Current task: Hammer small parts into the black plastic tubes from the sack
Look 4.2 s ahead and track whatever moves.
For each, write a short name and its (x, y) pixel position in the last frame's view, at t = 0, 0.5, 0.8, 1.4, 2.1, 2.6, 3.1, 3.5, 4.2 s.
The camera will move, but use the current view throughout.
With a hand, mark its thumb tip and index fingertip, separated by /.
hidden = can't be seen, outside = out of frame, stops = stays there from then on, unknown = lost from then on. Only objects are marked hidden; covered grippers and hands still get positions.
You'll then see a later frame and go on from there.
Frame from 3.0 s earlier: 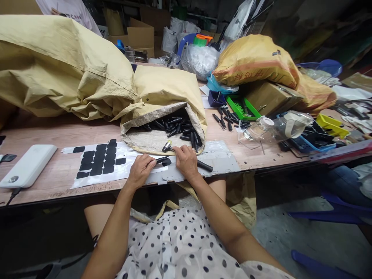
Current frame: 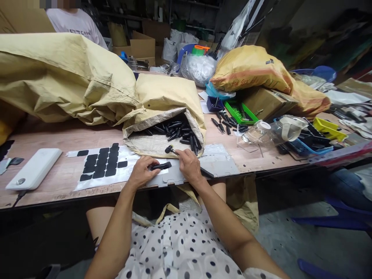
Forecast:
small hammer with black grip: (189, 162) (186, 171) (185, 173) (188, 160) stops
black plastic tube: (160, 166) (159, 164) (160, 165) (160, 164) (159, 162) (165, 189) hidden hidden hidden
left hand: (158, 169)/(158, 166) (158, 166)/(159, 164) (158, 167)/(159, 164) (157, 168)/(157, 160) (154, 159)/(154, 167) (160, 182)/(158, 193) unknown
right hand: (179, 156)/(173, 151) (175, 165)/(166, 158) (174, 166)/(164, 160) (177, 153)/(170, 149) stops

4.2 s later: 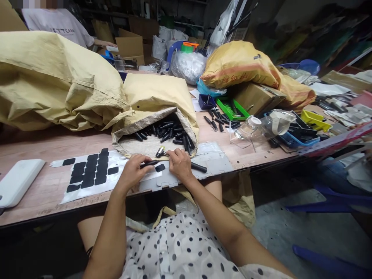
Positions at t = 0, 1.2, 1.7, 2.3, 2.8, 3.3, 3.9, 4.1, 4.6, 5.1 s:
small hammer with black grip: (182, 160) (179, 174) (183, 161) (183, 160) (182, 159) (181, 159) (181, 160) (180, 159) (182, 162) (182, 162)
black plastic tube: (149, 163) (153, 168) (154, 168) (146, 165) (159, 205) hidden hidden hidden hidden hidden
left hand: (152, 163)/(152, 161) (156, 170)/(155, 167) (156, 170)/(156, 166) (141, 161)/(150, 170) (156, 202)/(157, 205) (163, 203)/(165, 204) (157, 172)/(157, 176) (157, 173)/(157, 177) (158, 176)/(159, 181) (158, 179)/(159, 183)
right hand: (171, 157)/(165, 153) (168, 169)/(158, 164) (172, 155)/(165, 152) (172, 155)/(167, 152) (171, 155)/(166, 152) (170, 156)/(165, 152) (169, 156)/(165, 153) (170, 156)/(165, 154) (171, 159)/(166, 154) (170, 160)/(166, 155)

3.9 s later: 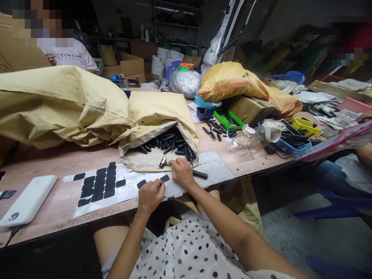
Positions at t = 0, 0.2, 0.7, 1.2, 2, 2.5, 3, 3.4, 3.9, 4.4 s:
small hammer with black grip: (184, 169) (183, 169) (185, 172) (185, 172) (184, 172) (183, 169) (183, 169) (183, 169) (186, 184) (180, 187)
black plastic tube: hidden hidden hidden hidden (140, 150) (150, 164) (157, 180) stops
left hand: (162, 182)/(162, 186) (162, 183)/(162, 187) (163, 186)/(164, 191) (163, 189)/(164, 193) (146, 150)/(142, 154) (150, 165)/(149, 163) (156, 181)/(154, 178) (156, 182)/(157, 179) stops
right hand: (173, 166)/(169, 163) (173, 166)/(169, 164) (174, 169)/(169, 164) (174, 170)/(169, 165) (172, 169)/(168, 166) (171, 167)/(167, 164) (171, 166)/(168, 163) (172, 167)/(168, 163) (173, 177)/(164, 171) (167, 181)/(157, 175)

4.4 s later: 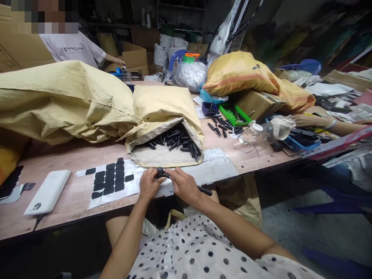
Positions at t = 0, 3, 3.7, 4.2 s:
small hammer with black grip: (185, 182) (185, 163) stops
left hand: (162, 176)/(162, 175) (164, 177)/(162, 169) (166, 208)/(162, 217) unknown
right hand: (173, 177)/(163, 171) (174, 160)/(170, 155) stops

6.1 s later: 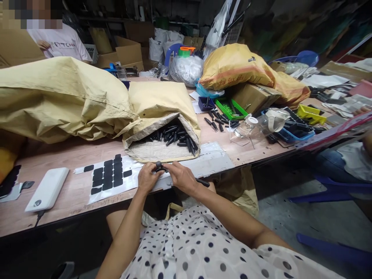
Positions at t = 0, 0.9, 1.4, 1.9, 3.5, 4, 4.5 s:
small hammer with black grip: (183, 175) (186, 155) stops
left hand: (161, 169)/(160, 169) (165, 201)/(164, 208) (180, 210)/(174, 215) (177, 212)/(176, 217) (141, 210)/(141, 201) (142, 211)/(147, 206) (139, 209)/(141, 215)
right hand: (169, 169)/(160, 163) (176, 154)/(171, 150) (176, 153)/(171, 150) (175, 159)/(170, 153) (208, 187)/(204, 183) unknown

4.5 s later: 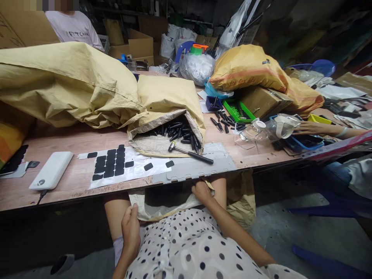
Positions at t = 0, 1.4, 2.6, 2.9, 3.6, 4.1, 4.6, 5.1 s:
small hammer with black grip: (191, 154) (188, 156) (189, 176) (192, 160) (187, 155) stops
black plastic tube: hidden (163, 161) (164, 165) (165, 165) (177, 196) hidden hidden hidden
black plastic tube: hidden hidden hidden hidden hidden hidden (171, 136) (165, 166)
left hand: (137, 201)/(138, 207) (165, 163)/(164, 160) (166, 166)/(168, 164) (166, 166)/(167, 164) (174, 197)/(177, 196) (184, 176)/(184, 177) (172, 138)/(171, 138) (167, 167)/(166, 164)
right hand: (190, 186)/(191, 189) (182, 156)/(181, 151) (183, 175)/(174, 166) (185, 157)/(180, 153) (181, 153)/(180, 151) stops

